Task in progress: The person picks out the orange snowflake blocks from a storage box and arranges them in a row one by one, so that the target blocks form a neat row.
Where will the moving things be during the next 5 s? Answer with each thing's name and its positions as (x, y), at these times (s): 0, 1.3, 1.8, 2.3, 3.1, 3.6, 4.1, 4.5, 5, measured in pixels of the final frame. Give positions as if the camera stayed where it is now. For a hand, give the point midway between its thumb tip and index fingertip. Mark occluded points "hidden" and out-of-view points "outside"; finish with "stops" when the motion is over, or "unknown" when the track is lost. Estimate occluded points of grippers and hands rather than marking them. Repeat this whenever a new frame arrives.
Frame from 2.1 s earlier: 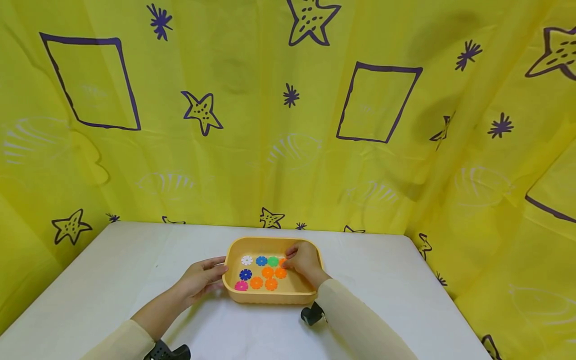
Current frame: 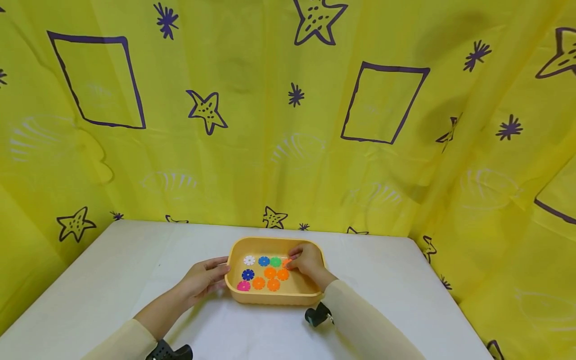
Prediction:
orange snowflake block: (287, 263) (288, 264) (287, 264) (288, 265) (292, 259) (297, 256) (301, 254) (309, 250) (318, 249)
right hand: (292, 263) (293, 263) (293, 263) (294, 263) (300, 257) (303, 253) (307, 249) (315, 246) (325, 246)

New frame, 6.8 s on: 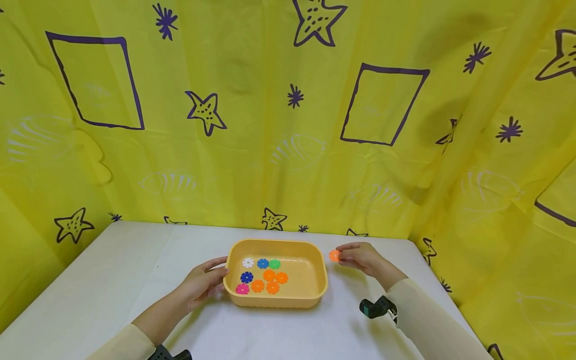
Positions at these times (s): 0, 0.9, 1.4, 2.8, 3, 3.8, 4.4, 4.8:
orange snowflake block: (335, 256) (337, 259) (337, 261) (339, 267) stops
right hand: (341, 255) (343, 258) (344, 261) (347, 265) (349, 264) (347, 256) (329, 252) (317, 253)

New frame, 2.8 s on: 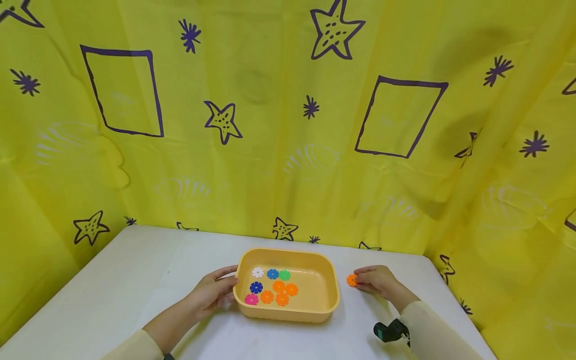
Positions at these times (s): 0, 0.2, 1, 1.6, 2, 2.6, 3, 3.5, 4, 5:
right hand: (360, 278) (362, 278) (360, 270) (341, 264) (330, 265) (318, 270) (312, 273) (309, 275) (305, 276) (301, 281)

